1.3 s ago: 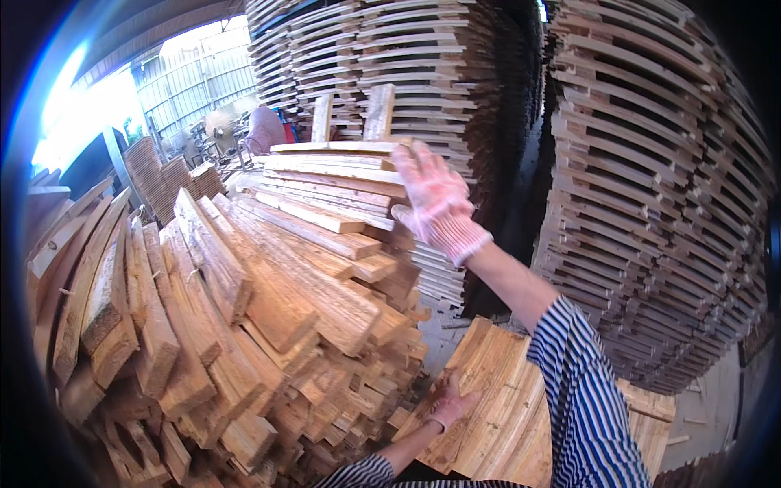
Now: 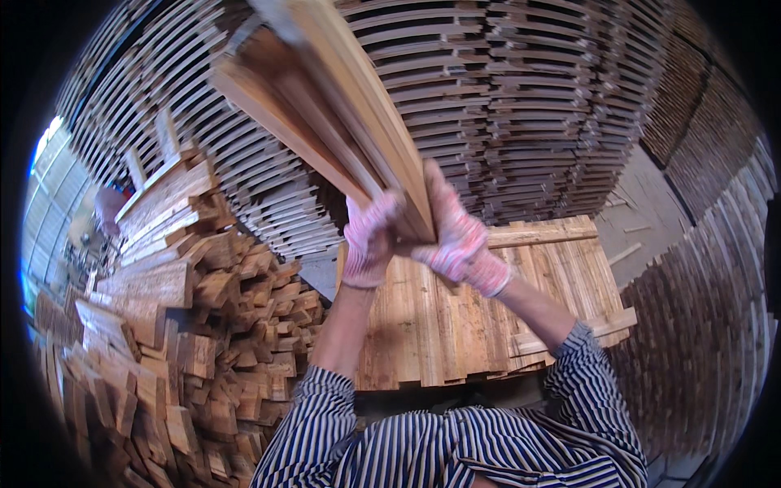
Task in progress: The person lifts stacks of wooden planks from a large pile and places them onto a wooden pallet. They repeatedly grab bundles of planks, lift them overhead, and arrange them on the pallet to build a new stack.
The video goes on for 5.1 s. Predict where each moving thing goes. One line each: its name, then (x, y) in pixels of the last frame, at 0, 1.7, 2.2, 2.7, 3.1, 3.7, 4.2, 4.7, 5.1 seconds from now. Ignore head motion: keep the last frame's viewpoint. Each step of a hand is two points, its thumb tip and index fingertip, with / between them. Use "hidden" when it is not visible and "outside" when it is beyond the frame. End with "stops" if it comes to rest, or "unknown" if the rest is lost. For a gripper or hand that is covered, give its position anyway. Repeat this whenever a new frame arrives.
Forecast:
bundle of wooden planks: (348, 128) (488, 287) (504, 302) hidden hidden hidden hidden hidden hidden
bundle of wooden planks: hidden hidden (160, 200) (160, 200) (152, 200) (152, 208) (363, 206) (454, 207) (489, 221)
left hand: (384, 201)/(396, 184) (484, 260)/(496, 272) (508, 333)/(497, 286) (443, 312)/(429, 295) (382, 320)/(373, 308) (249, 229)/(257, 203) (324, 204)/(339, 179) (458, 258)/(450, 238) (470, 241)/(471, 240)
right hand: (395, 257)/(431, 162) (505, 291)/(516, 269) (528, 292)/(542, 273) (249, 172)/(267, 124) (179, 145)/(190, 139) (175, 176)/(144, 165) (468, 274)/(466, 175) (464, 285)/(471, 219) (501, 265)/(506, 235)

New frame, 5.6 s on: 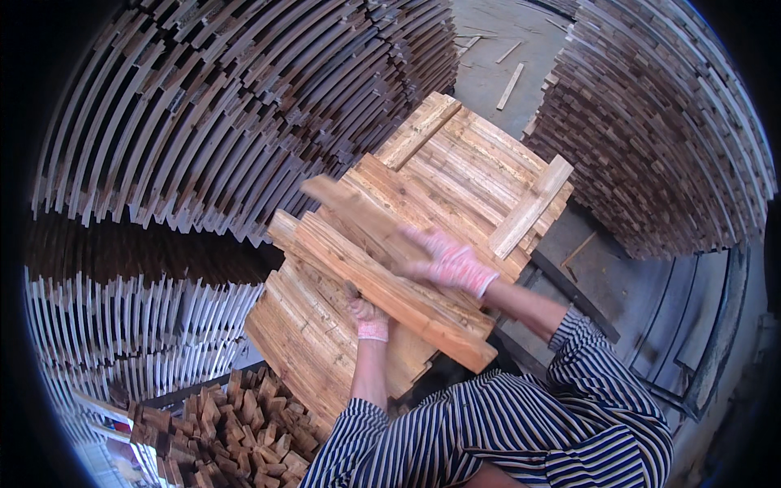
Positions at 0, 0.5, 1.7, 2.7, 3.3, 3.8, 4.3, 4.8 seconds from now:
bundle of wooden planks: (384, 278) (414, 230) (427, 176) hidden hidden hidden hidden hidden
bundle of wooden planks: hidden hidden hidden (139, 454) (144, 474) (153, 443) (258, 247) (399, 239)
left hand: (347, 286)/(364, 267) (393, 215)/(410, 210) (402, 166)/(424, 168) (388, 298)/(371, 282) (255, 388)/(241, 371) (159, 434)/(141, 394) (308, 279)/(266, 233) (332, 216)/(349, 202)
right hand: (404, 271)/(404, 225) (413, 254)/(416, 205) (443, 198)/(443, 165) (242, 308)/(209, 274) (153, 434)/(122, 435) (221, 401)/(150, 441) (327, 300)/(305, 236) (415, 242)/(414, 195)

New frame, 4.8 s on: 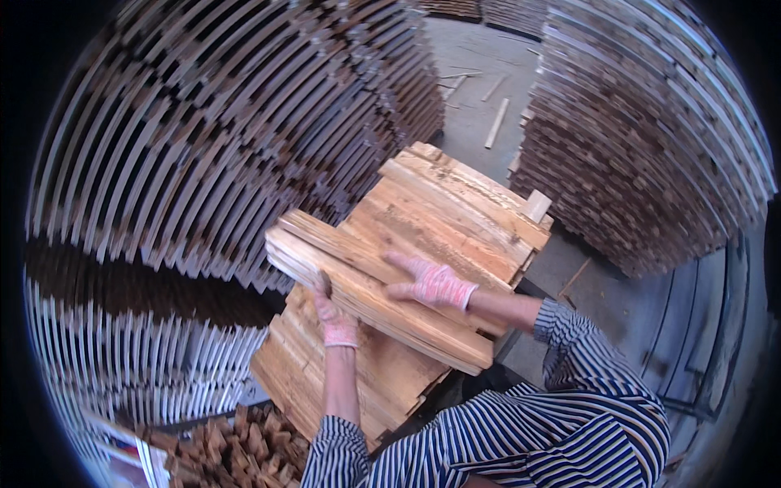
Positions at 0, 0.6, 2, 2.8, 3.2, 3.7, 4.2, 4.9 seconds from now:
bundle of wooden planks: (378, 290) (398, 315) (300, 327) (372, 381) (374, 406) (382, 396) stops
bundle of wooden planks: hidden hidden hidden (149, 475) (149, 475) (150, 480) (183, 477) (280, 323)
left hand: (319, 273)/(334, 259) (351, 285)/(365, 278) (323, 316)/(299, 292) (364, 404)/(322, 416) (349, 464)/(322, 475) (343, 474)/(325, 471) (195, 451)/(185, 407) (325, 326)/(295, 300)
right hand: (392, 292)/(390, 249) (466, 185)/(464, 175) (382, 217)/(348, 213) (382, 392)/(343, 382) (330, 445)/(303, 433) (155, 444)/(139, 430) (266, 429)/(211, 430) (340, 340)/(309, 284)

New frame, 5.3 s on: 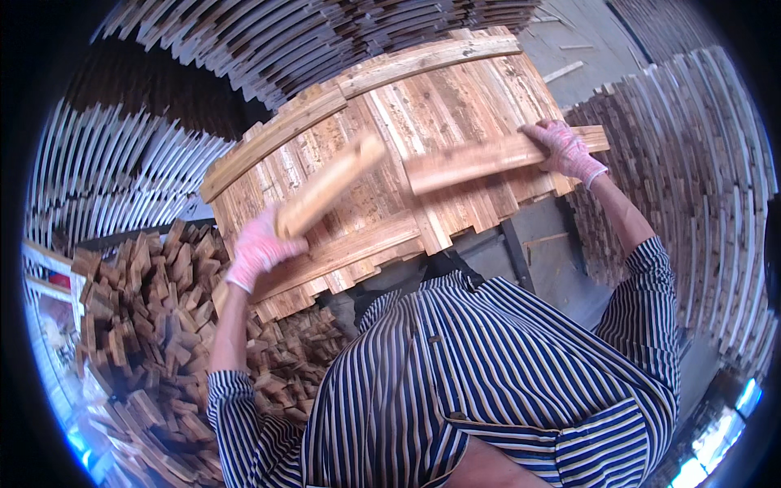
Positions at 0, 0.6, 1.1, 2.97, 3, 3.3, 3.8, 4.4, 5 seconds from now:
bundle of wooden planks: (323, 193) (329, 257) (332, 164) hidden hidden hidden hidden hidden hidden
wooden spacer plank: (503, 156) (523, 186) (308, 430) stops
bundle of wooden planks: hidden hidden hidden (92, 412) (94, 412) (103, 429) (103, 427) (99, 425) (87, 403)
left hand: (308, 249)/(287, 202) (324, 277)/(308, 249) (385, 131)/(372, 137) (156, 428)/(135, 393) (158, 428)/(136, 393) (163, 418)/(144, 399) (164, 401)/(158, 405) (172, 409)/(152, 408) (100, 409)/(90, 424)
right hand: (543, 164)/(521, 126) (523, 191)/(507, 164) (378, 194)/(389, 137) (110, 380)/(76, 367) (105, 376)/(78, 364) (115, 417)/(92, 386) (123, 435)/(113, 404) (110, 438)/(98, 397) (99, 369)/(74, 339)

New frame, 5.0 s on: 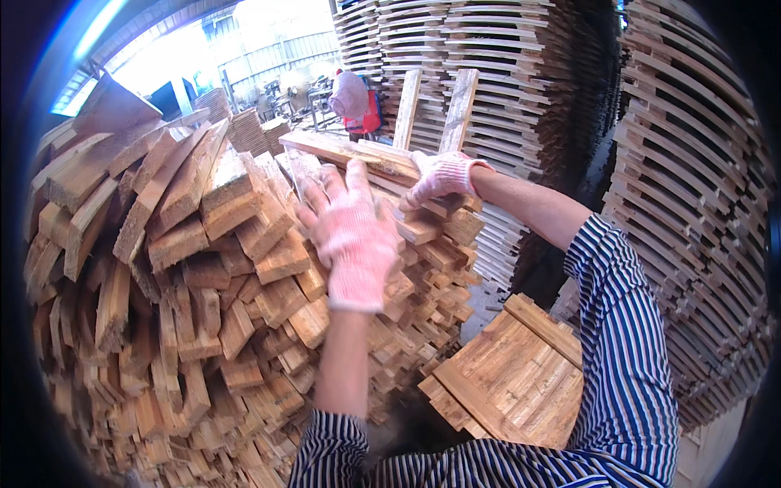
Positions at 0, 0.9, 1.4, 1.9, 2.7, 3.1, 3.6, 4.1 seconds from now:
bundle of wooden planks: (364, 165) (535, 326) (644, 341) (655, 445) hidden hidden hidden hidden
bundle of wooden planks: hidden hidden hidden hidden (81, 138) (81, 138) (99, 124) (135, 76)
left hand: (379, 199)/(351, 163) (486, 321)/(484, 301) (592, 374)/(597, 357) (642, 430)/(627, 429) (467, 393)/(446, 358) unknown
right hand: (405, 206)/(412, 162) (527, 433)/(542, 371) (574, 377)/(609, 340) (621, 453)/(639, 451) (583, 373)/(609, 344) (356, 251)/(372, 131) unknown

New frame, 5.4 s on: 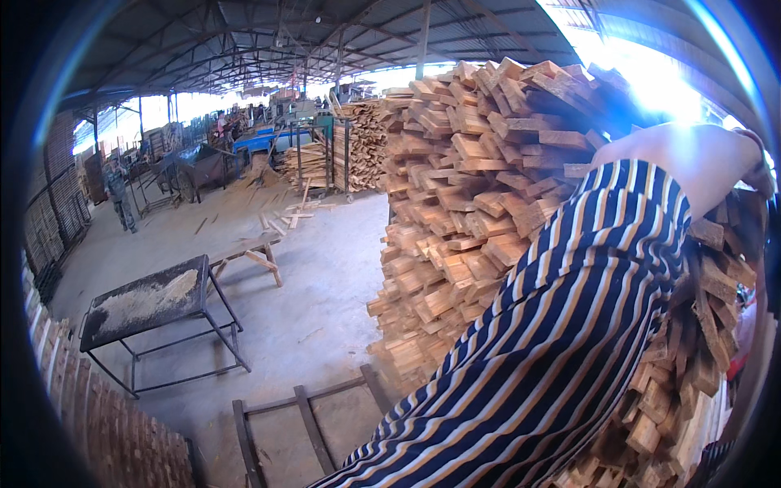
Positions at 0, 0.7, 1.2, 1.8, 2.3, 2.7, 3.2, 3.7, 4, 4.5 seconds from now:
bundle of wooden planks: hidden (762, 270) (708, 410) hidden hidden outside outside outside outside outside

